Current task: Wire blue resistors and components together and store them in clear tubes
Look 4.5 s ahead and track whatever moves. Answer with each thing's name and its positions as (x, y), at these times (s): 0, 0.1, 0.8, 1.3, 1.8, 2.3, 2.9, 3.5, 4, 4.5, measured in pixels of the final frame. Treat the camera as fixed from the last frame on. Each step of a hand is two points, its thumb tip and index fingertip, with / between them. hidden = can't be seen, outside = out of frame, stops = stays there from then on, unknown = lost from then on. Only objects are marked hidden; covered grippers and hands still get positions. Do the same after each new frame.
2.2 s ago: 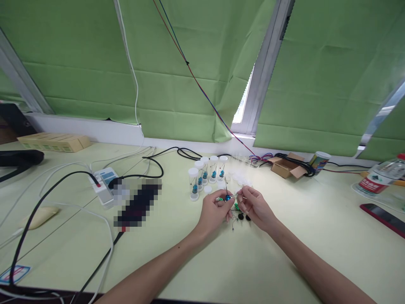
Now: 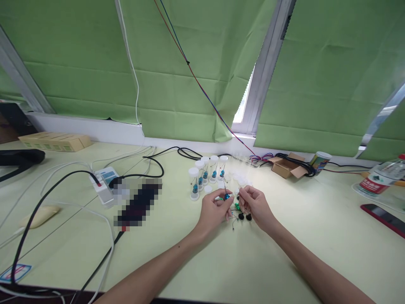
left hand: (236, 197)/(233, 196) (236, 197)/(233, 196) (236, 197)/(233, 199) (236, 197)/(234, 198) (232, 192)/(233, 198) (228, 190)/(230, 201) (229, 190)/(230, 201) (231, 191)/(231, 203) (235, 196)/(235, 199) (234, 197)/(234, 202)
right hand: (241, 189)/(243, 199) (240, 189)/(243, 199) (240, 189)/(244, 201) (240, 188)/(245, 202) (239, 191)/(245, 203) (237, 196)/(243, 208) (237, 196)/(241, 207) (237, 192)/(243, 204) stops

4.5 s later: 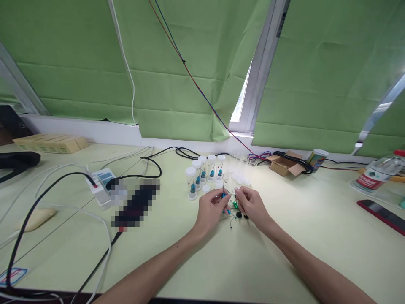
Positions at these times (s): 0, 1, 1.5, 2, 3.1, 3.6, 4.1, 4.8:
blue component with wire leads: (224, 195) (219, 194) (219, 195) (219, 197) (221, 205) (221, 204) (222, 200) (222, 199)
left hand: (231, 196)/(231, 201) (227, 191)/(226, 197) (225, 194)/(225, 194) (225, 192)/(223, 197) (224, 191)/(225, 196) (224, 192)/(223, 200) (223, 190)/(222, 197) (223, 190)/(221, 196)
right hand: (235, 189)/(240, 201) (238, 187)/(242, 198) (234, 195)/(236, 201) (236, 197)/(235, 201) (238, 191)/(235, 191) (238, 190)/(235, 191) (235, 197)/(232, 198) (236, 201)/(230, 201)

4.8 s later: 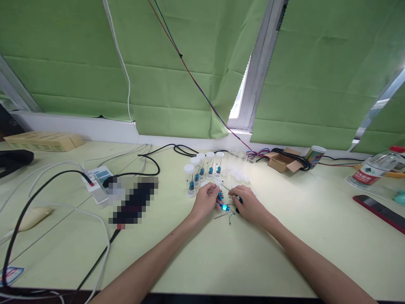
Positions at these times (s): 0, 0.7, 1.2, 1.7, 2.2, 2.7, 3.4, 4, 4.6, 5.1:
left hand: (222, 187)/(220, 193) (224, 188)/(222, 190) (225, 188)/(223, 191) (225, 186)/(222, 189) (224, 187)/(224, 189) (226, 187)/(224, 192) (225, 190)/(225, 190) (226, 191)/(228, 192) (229, 192)/(229, 193) (231, 194)/(230, 194)
right hand: (235, 198)/(229, 198) (247, 184)/(243, 183) (245, 185)/(240, 186) (238, 191)/(237, 192) (238, 192)/(237, 194) (239, 186)/(239, 189) (230, 191)/(232, 194) (229, 193)/(230, 197) (230, 192)/(232, 196) (231, 190)/(232, 197)

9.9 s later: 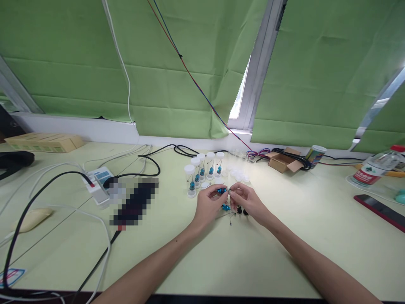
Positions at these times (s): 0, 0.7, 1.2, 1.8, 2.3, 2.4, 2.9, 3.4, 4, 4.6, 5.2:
right hand: (230, 192)/(231, 195) (232, 188)/(234, 202) (231, 190)/(231, 195) (231, 191)/(233, 200) (233, 188)/(235, 204) (233, 188)/(235, 203) (230, 192)/(231, 196) (232, 190)/(234, 202) (232, 189)/(232, 198) (231, 191)/(233, 202) (232, 189)/(233, 201)

